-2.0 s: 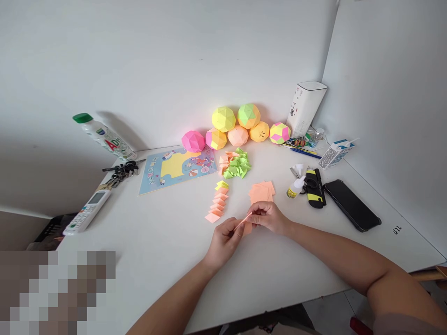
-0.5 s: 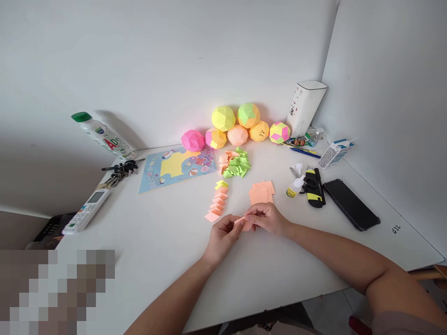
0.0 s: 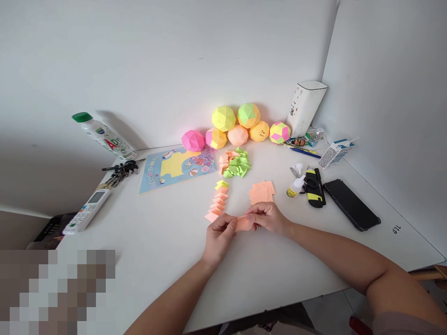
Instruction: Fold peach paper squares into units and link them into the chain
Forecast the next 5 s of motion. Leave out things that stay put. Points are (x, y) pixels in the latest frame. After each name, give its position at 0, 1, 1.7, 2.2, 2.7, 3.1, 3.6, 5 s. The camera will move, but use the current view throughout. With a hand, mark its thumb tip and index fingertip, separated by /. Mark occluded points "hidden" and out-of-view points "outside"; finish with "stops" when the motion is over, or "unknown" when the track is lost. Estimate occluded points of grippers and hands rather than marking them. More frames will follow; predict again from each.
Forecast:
left hand: (235, 220)/(239, 226) (241, 224)/(239, 229) (243, 227)/(241, 233) (238, 222)/(237, 229) (235, 220)/(233, 227) (237, 219)/(241, 225) (244, 224)/(243, 215) (244, 225)/(247, 215)
right hand: (246, 216)/(245, 218) (246, 221)/(247, 224) (249, 225)/(250, 226) (247, 215)/(248, 217) (249, 209)/(251, 212) (246, 218)/(247, 221) stops

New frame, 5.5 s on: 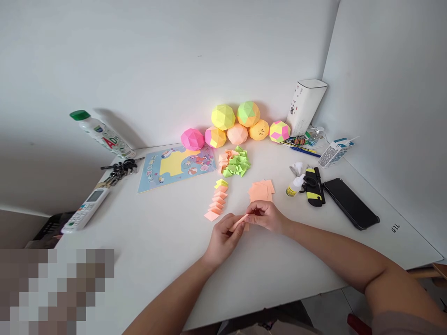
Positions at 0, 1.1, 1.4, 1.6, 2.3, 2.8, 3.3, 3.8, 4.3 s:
left hand: (244, 223)/(250, 219) (243, 222)/(244, 225) (244, 223)/(244, 226) (243, 220)/(242, 222) (242, 219)/(241, 221) (241, 219)/(240, 217) (242, 219)/(241, 219) (241, 218)/(238, 225) (242, 219)/(240, 218)
right hand: (246, 219)/(247, 216) (246, 218)/(248, 220) (244, 221)/(243, 223) (245, 217)/(245, 221) (242, 220)/(243, 225) (244, 219)/(242, 224) (245, 220)/(241, 224) (245, 219)/(245, 226) (245, 221)/(241, 224)

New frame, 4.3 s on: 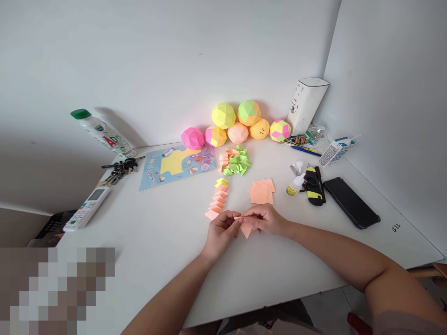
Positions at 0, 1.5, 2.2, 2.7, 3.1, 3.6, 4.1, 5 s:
left hand: (243, 219)/(241, 217) (244, 220)/(242, 222) (239, 217)/(236, 224) (242, 220)/(240, 224) (241, 218)/(238, 225) (236, 216)/(235, 221) (239, 221)/(237, 226) (242, 220)/(241, 226)
right hand: (245, 220)/(242, 223) (245, 220)/(244, 227) (245, 219)/(247, 226) (245, 221)/(246, 227) (246, 222)/(249, 228) (246, 218)/(247, 223) (247, 220)/(251, 225) (246, 221)/(247, 220)

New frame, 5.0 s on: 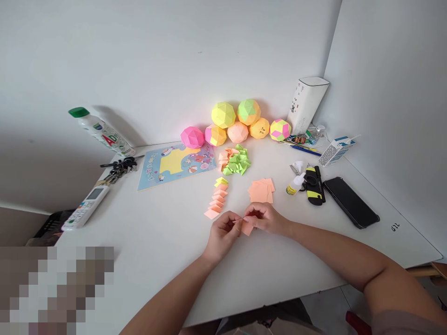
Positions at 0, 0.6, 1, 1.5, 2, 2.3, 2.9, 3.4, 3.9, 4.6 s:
left hand: (242, 220)/(240, 225) (236, 216)/(237, 219) (235, 214)/(233, 208) (236, 215)/(236, 208) (241, 220)/(243, 209) stops

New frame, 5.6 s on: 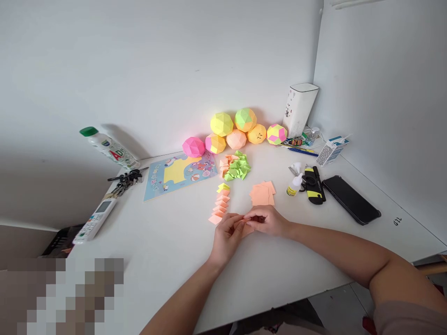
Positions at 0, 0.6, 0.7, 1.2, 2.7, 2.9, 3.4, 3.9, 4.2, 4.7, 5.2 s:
left hand: (244, 221)/(248, 217) (243, 222)/(248, 219) (243, 223)/(247, 220) (244, 224)/(249, 223) (247, 223)/(247, 232) (243, 219)/(244, 229) (245, 222)/(244, 230) (246, 220)/(245, 226) (245, 220)/(242, 214) (245, 222)/(245, 215) (246, 222)/(246, 216)
right hand: (248, 223)/(244, 220) (247, 222)/(244, 222) (247, 222)/(244, 223) (248, 222)/(247, 226) (250, 224)/(257, 227) (250, 219)/(255, 223) (249, 220)/(253, 224) (251, 216)/(250, 217) (250, 219)/(244, 211) (250, 218)/(247, 215) (250, 219)/(247, 217)

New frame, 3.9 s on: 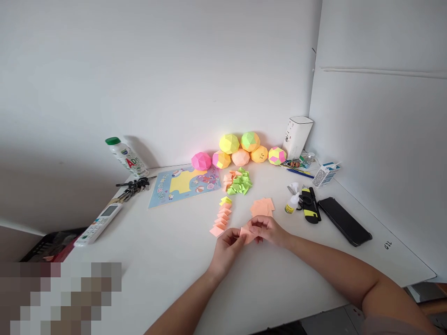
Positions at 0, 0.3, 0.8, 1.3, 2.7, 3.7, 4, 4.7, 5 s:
left hand: (246, 234)/(245, 240) (245, 233)/(243, 228) (245, 235)/(245, 229) (245, 236)/(246, 231) (246, 237)/(246, 232) (246, 234)/(248, 232) (245, 235)/(250, 234) (247, 235)/(250, 242) (247, 235)/(249, 242)

